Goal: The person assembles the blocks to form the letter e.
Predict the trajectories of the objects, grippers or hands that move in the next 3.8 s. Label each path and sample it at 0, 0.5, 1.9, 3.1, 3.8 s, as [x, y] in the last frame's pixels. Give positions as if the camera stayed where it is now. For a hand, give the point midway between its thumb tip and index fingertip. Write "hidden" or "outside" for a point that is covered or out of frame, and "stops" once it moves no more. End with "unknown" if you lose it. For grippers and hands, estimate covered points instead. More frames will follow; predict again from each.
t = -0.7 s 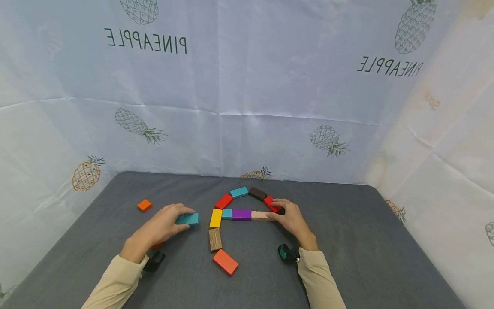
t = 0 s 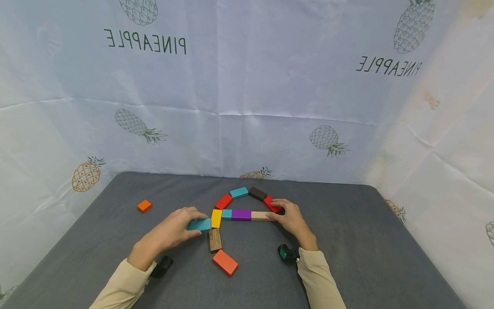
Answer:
large teal rectangular block: [199, 225] [211, 233] [246, 265] [249, 275] [249, 275]
left hand: [202, 230] [214, 239] [250, 272] [250, 279] [243, 280]

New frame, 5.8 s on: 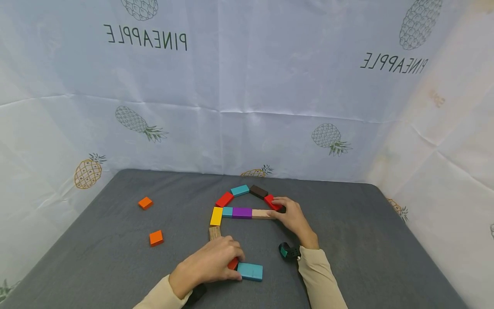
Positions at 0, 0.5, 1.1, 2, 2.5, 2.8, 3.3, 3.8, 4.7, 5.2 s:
small orange square block: [145, 203] [145, 203] [145, 203] [145, 203] [145, 203] [145, 203] [145, 203] [145, 203] [147, 207] [150, 212]
left hand: [241, 277] [241, 275] [225, 251] [189, 237] [175, 234] [168, 224] [158, 214] [152, 213] [148, 214] [152, 217]

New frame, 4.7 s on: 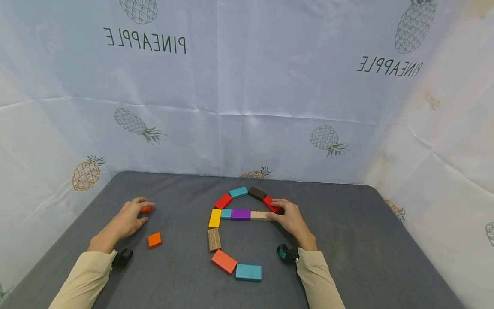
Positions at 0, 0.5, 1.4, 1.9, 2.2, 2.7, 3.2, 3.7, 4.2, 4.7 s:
small orange square block: [145, 209] [149, 214] [166, 215] [184, 221] [198, 226] [224, 241] [249, 256] [262, 268] [269, 273] [268, 274]
left hand: [147, 216] [151, 218] [170, 218] [189, 225] [201, 231] [228, 246] [254, 263] [268, 276] [274, 281] [274, 283]

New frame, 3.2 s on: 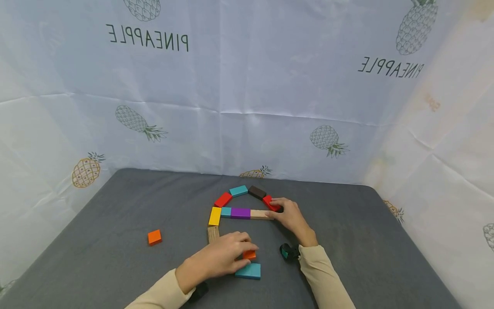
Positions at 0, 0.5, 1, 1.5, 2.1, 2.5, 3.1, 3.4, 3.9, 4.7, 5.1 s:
small orange square block: [249, 254] [262, 266] [268, 271] stops
left hand: [254, 261] [268, 274] [274, 279] [273, 281] [271, 281] [270, 281] [251, 269] [235, 257] [209, 244] [178, 242] [168, 241]

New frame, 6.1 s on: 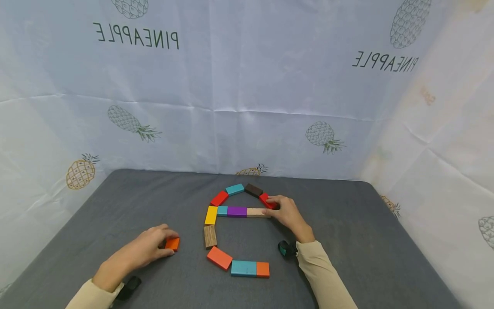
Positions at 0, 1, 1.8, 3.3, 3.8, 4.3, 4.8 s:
small orange square block: [172, 244] [217, 243] [252, 255] [275, 270] stops
left hand: [175, 252] [219, 248] [255, 263] [280, 279] [279, 279] [277, 278] [256, 273]

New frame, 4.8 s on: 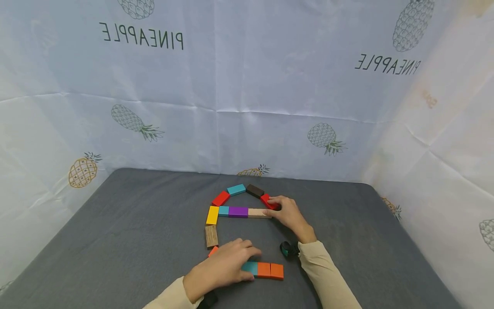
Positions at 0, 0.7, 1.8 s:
left hand: [258, 273] [273, 280] unknown

